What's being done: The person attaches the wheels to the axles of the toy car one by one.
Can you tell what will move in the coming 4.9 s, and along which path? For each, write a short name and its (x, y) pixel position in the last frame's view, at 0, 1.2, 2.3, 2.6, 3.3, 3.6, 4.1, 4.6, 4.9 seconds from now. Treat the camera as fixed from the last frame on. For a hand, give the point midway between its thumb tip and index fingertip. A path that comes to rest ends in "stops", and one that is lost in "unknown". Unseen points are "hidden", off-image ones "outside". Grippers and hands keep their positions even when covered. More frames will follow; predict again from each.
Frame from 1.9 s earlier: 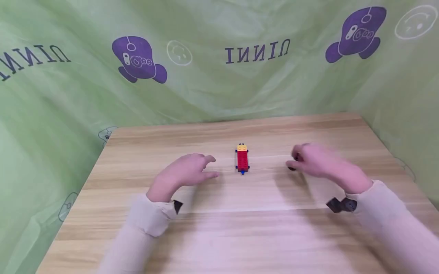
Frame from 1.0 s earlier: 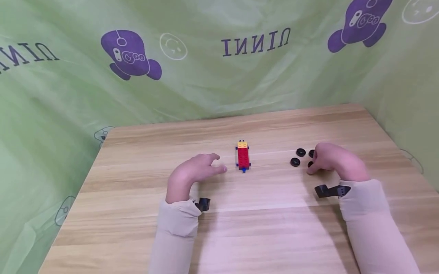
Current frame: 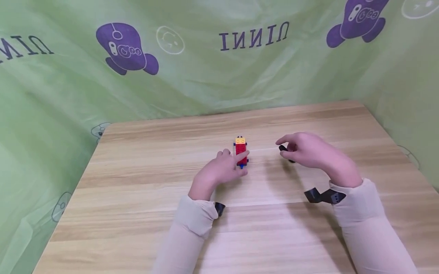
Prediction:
red, yellow and blue toy car: (241, 151) (260, 140) (251, 134) stops
black toy wheel: (283, 149) (278, 136) (265, 142) (265, 141) (260, 145) stops
left hand: (249, 162) (254, 145) (252, 137) stops
right hand: (279, 149) (276, 138) (262, 145) (263, 145) (259, 148) (258, 150) stops

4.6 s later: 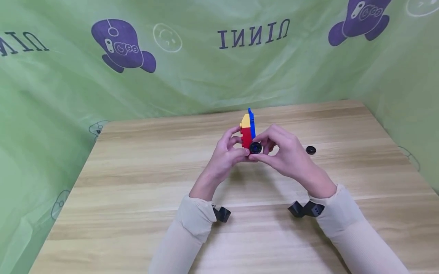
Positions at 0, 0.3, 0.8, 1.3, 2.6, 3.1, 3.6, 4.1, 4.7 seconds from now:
red, yellow and blue toy car: (248, 135) (248, 134) (247, 135) (249, 135) (242, 144) (245, 147) (247, 148) (250, 152) (254, 155)
black toy wheel: (255, 148) (256, 148) (255, 149) (256, 151) (248, 157) (251, 160) (252, 162) (255, 166) (259, 170)
black toy wheel: (311, 150) (311, 150) (311, 150) (311, 150) (311, 150) (311, 150) (310, 151) (286, 142) (268, 146)
left hand: (247, 137) (249, 137) (251, 136) (253, 137) (242, 136) (245, 138) (248, 140) (252, 143) (257, 146)
right hand: (255, 152) (255, 152) (254, 154) (255, 155) (296, 143) (313, 150) (312, 152) (287, 144) (269, 147)

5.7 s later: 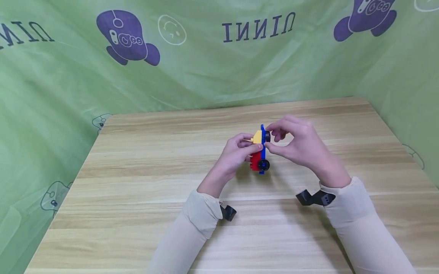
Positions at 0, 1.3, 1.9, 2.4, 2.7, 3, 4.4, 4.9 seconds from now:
red, yellow and blue toy car: (259, 151) (257, 155) (255, 157) (253, 157) (253, 157) (253, 157) (252, 151) (254, 151)
black toy wheel: (263, 164) (261, 170) (258, 171) (256, 170) (255, 170) (255, 170) (255, 164) (257, 163)
black toy wheel: (267, 136) (263, 141) (262, 141) (261, 141) (261, 141) (261, 141) (257, 135) (256, 135)
right hand: (268, 138) (260, 145) (260, 145) (259, 143) (259, 142) (259, 143) (279, 132) (291, 156)

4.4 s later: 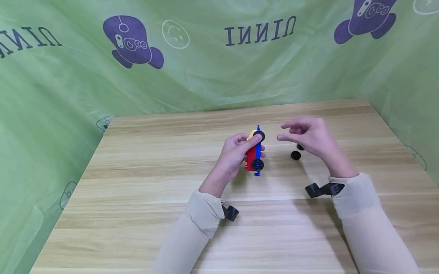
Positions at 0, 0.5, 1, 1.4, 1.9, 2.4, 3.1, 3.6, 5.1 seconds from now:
red, yellow and blue toy car: (254, 151) (256, 152) (257, 152) (255, 150) (256, 149) (257, 148) (260, 149) (263, 149) (267, 150)
black toy wheel: (257, 164) (259, 164) (244, 161) (243, 160) (244, 160) (245, 159) (246, 159) (249, 160) (257, 161)
black toy wheel: (259, 136) (258, 136) (257, 136) (248, 134) (249, 135) (250, 134) (253, 134) (254, 134) (258, 135)
black toy wheel: (296, 155) (296, 153) (287, 143) (277, 132) (269, 133) (269, 133) (269, 134) (271, 131) (266, 134)
left hand: (260, 138) (263, 142) (261, 141) (257, 138) (257, 137) (259, 141) (261, 140) (264, 140) (271, 146)
right hand: (281, 133) (293, 157) (283, 146) (275, 131) (270, 136) (269, 136) (267, 136) (267, 133) (264, 135)

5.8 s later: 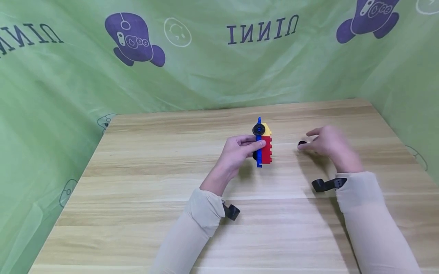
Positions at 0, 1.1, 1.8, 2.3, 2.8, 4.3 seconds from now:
red, yellow and blue toy car: (263, 143) (252, 137) (249, 135) (250, 134) (250, 135) (253, 141)
black toy wheel: (259, 129) (242, 125) (238, 124) (238, 124) (239, 124) (244, 130)
black toy wheel: (303, 145) (270, 148) (254, 146) (254, 144) (254, 146) (254, 154)
left hand: (264, 141) (249, 127) (245, 125) (244, 125) (245, 126) (250, 134)
right hand: (303, 142) (270, 151) (255, 149) (253, 147) (254, 149) (253, 157)

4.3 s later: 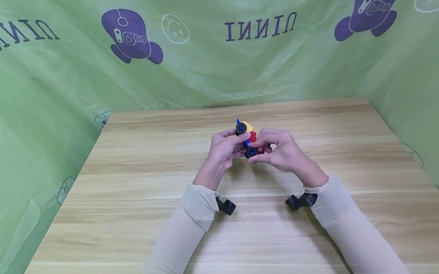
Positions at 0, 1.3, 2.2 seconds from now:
red, yellow and blue toy car: (250, 139) (251, 141) (254, 148)
black toy wheel: (252, 151) (250, 151) (244, 158)

